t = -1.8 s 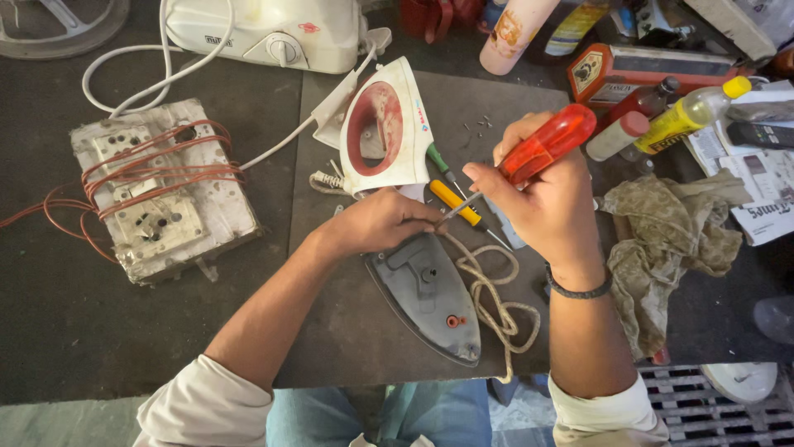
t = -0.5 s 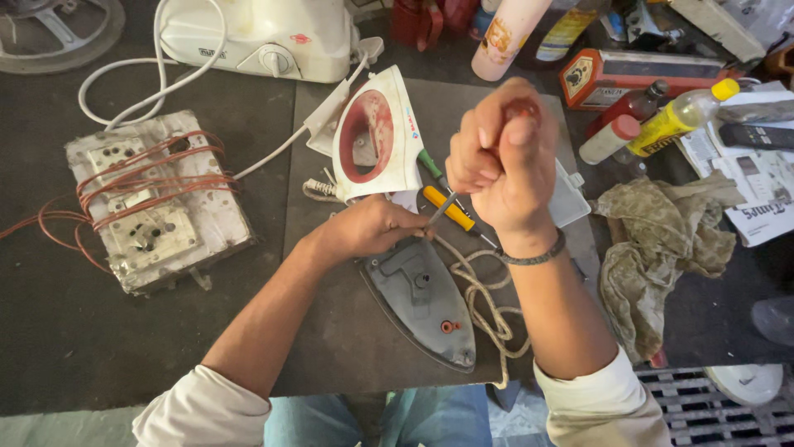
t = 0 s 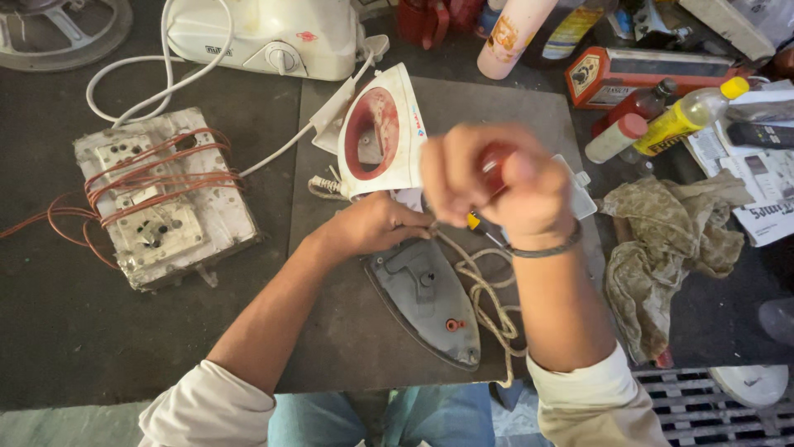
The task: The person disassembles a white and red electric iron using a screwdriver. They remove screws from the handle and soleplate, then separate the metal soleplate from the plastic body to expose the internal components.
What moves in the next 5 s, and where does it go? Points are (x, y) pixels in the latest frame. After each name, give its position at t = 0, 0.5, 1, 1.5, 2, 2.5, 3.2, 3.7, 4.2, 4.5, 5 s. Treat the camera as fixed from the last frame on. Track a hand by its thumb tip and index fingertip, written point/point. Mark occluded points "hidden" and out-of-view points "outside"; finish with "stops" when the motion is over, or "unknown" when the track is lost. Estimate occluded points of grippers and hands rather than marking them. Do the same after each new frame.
red-handled screwdriver: (489, 174) (458, 200) (460, 192) (461, 184) (451, 186) (509, 188) (494, 177) (471, 193) (459, 201) (563, 162) (495, 180)
right hand: (523, 160)/(486, 191) (488, 150)/(466, 176) (411, 172)/(398, 190) (492, 132)/(468, 145) (478, 118)/(456, 146) (589, 138)/(555, 152) (520, 126)/(493, 150) (499, 130)/(467, 146) (546, 179)/(515, 195) (702, 61)/(649, 90) (453, 92)/(444, 111)

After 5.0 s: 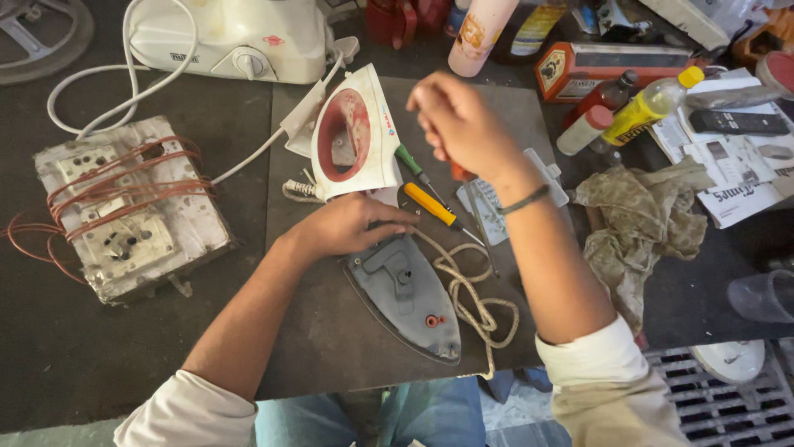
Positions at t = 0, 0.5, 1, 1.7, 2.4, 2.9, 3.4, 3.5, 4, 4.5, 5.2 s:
red-handled screwdriver: (460, 174) (447, 188) (450, 177) stops
green-handled precision screwdriver: (418, 171) (418, 171) (418, 171) (418, 171) (480, 135) (468, 155) (542, 131) stops
left hand: (401, 235)/(417, 220) (402, 234)/(417, 222) (400, 234)/(415, 222) (399, 232)/(414, 221) (412, 218)/(412, 196) (414, 211)/(407, 207) (416, 213)/(416, 203) (423, 219)/(425, 207) (484, 211)/(484, 198) (508, 215)/(511, 204) (500, 209)/(508, 211)
right hand: (420, 91)/(414, 111) (402, 150)/(403, 132) (458, 148)/(457, 119) (429, 186)/(435, 180) (474, 144)/(468, 146) (457, 164)/(451, 163) (534, 131)/(527, 134) (532, 131)/(526, 136) (525, 135)/(519, 142) (520, 134)/(517, 142) (516, 135)/(513, 139)

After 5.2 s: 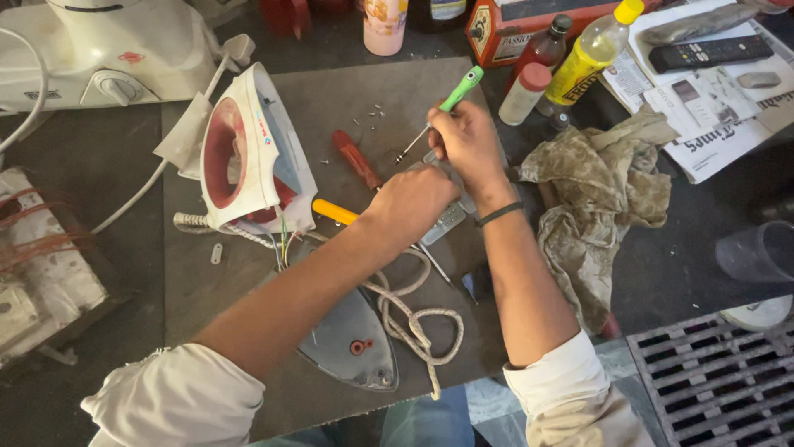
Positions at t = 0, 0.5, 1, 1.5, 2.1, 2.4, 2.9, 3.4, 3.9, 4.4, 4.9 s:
left hand: (432, 200)/(442, 200) (442, 207)/(447, 208) (440, 203)/(445, 203) (442, 197)/(449, 202) (449, 197)/(455, 199) (441, 197)/(449, 193) (384, 212)/(386, 197) (393, 215)/(381, 209) (387, 211)/(375, 194) stops
right hand: (431, 111)/(431, 117) (430, 112)/(431, 118) (431, 109)/(432, 119) (432, 109)/(432, 116) (431, 108)/(431, 116) (437, 107)/(436, 113) (444, 102)/(441, 112) (424, 115)/(426, 117) stops

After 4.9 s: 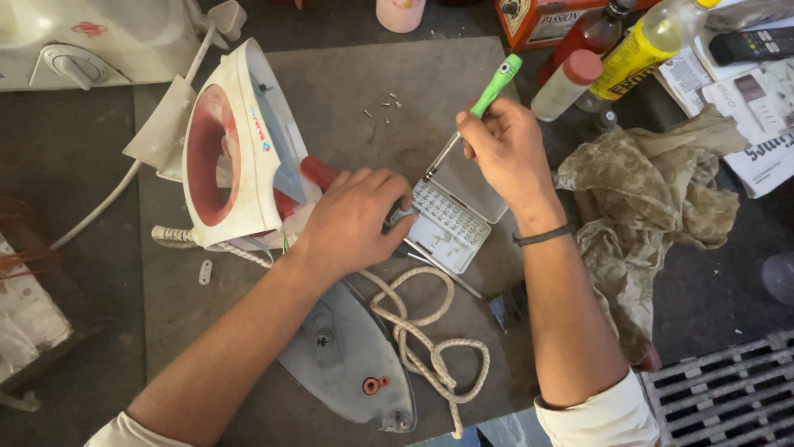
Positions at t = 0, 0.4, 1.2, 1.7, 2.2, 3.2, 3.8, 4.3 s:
left hand: (410, 222)/(402, 204) (410, 222)/(404, 202) (410, 220)/(403, 202) (409, 221)/(402, 202) (409, 221)/(404, 202) (413, 219)/(409, 190) (413, 221)/(408, 196) (414, 220)/(409, 188)
right hand: (460, 115)/(463, 124) (459, 116)/(463, 131) (459, 112)/(465, 130) (460, 115)/(467, 133) (460, 112)/(467, 133) (452, 119)/(462, 136) (449, 124)/(462, 141) (448, 128)/(464, 141)

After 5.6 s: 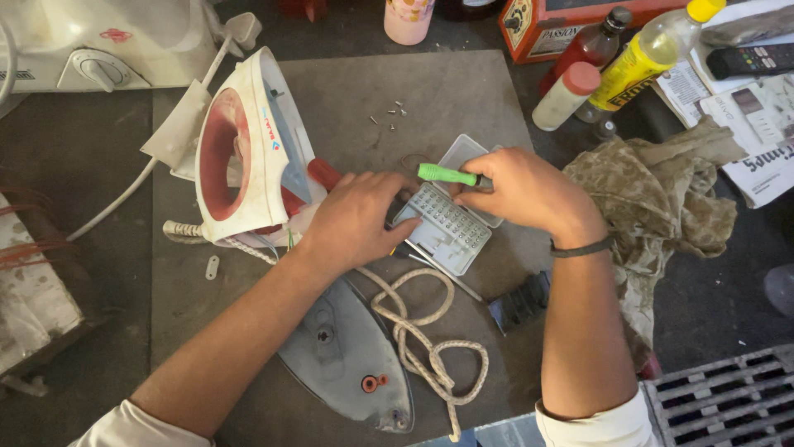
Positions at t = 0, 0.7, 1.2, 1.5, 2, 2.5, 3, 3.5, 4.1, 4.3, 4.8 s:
green-handled precision screwdriver: (473, 180) (468, 190) (473, 182) (463, 179) (471, 142) (504, 108) (486, 113) (478, 118) (420, 149) (365, 201) (351, 220)
small metal screwdriver bit: hidden hidden hidden (430, 200) (424, 187) (404, 161) (392, 151) (382, 148) (352, 228) (328, 268) hidden
left hand: (415, 225)/(411, 189) (415, 223)/(408, 188) (417, 222)/(411, 184) (426, 210)/(427, 195) (417, 198)/(420, 186) (398, 169)/(393, 164) (390, 161)/(380, 162) (385, 156)/(375, 152) (369, 263)/(332, 144) (325, 244)/(323, 167) (301, 263)/(314, 206)
right hand: (463, 203)/(468, 189) (459, 211)/(459, 198) (460, 204)/(462, 189) (440, 196)/(438, 184) (452, 159)/(439, 162) (493, 102)/(479, 105) (477, 107)/(461, 110) (463, 117)/(458, 107) (405, 156)/(410, 138) (348, 225)/(356, 200) (332, 239)/(345, 220)

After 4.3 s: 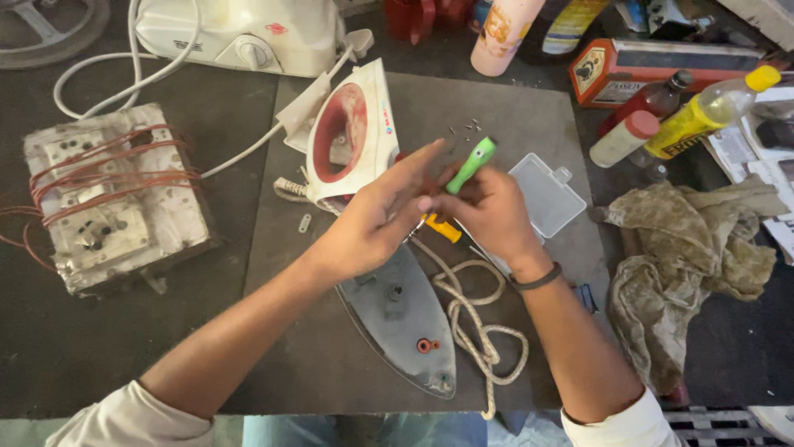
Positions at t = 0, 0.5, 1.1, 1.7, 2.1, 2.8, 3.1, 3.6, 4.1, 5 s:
green-handled precision screwdriver: (453, 186) (441, 199) (423, 211) (421, 203) (409, 213) (409, 211) (416, 199) (413, 209) (409, 214) hidden
left hand: (430, 206)/(441, 145) (407, 218)/(429, 173) (420, 229)/(435, 173) (420, 220)/(436, 183) (409, 211)/(432, 186) (413, 204)/(425, 170) (408, 205)/(424, 167) (419, 225)/(435, 169) (435, 246)/(424, 182) (415, 242)/(423, 222)
right hand: (434, 204)/(444, 185) (422, 211)/(435, 198) (409, 226)/(419, 205) (433, 194)/(399, 184) (435, 184)/(400, 189) (429, 179)/(410, 211) (442, 180)/(415, 189) (438, 168)/(420, 216) (423, 193)/(437, 234) (437, 161)/(436, 222)

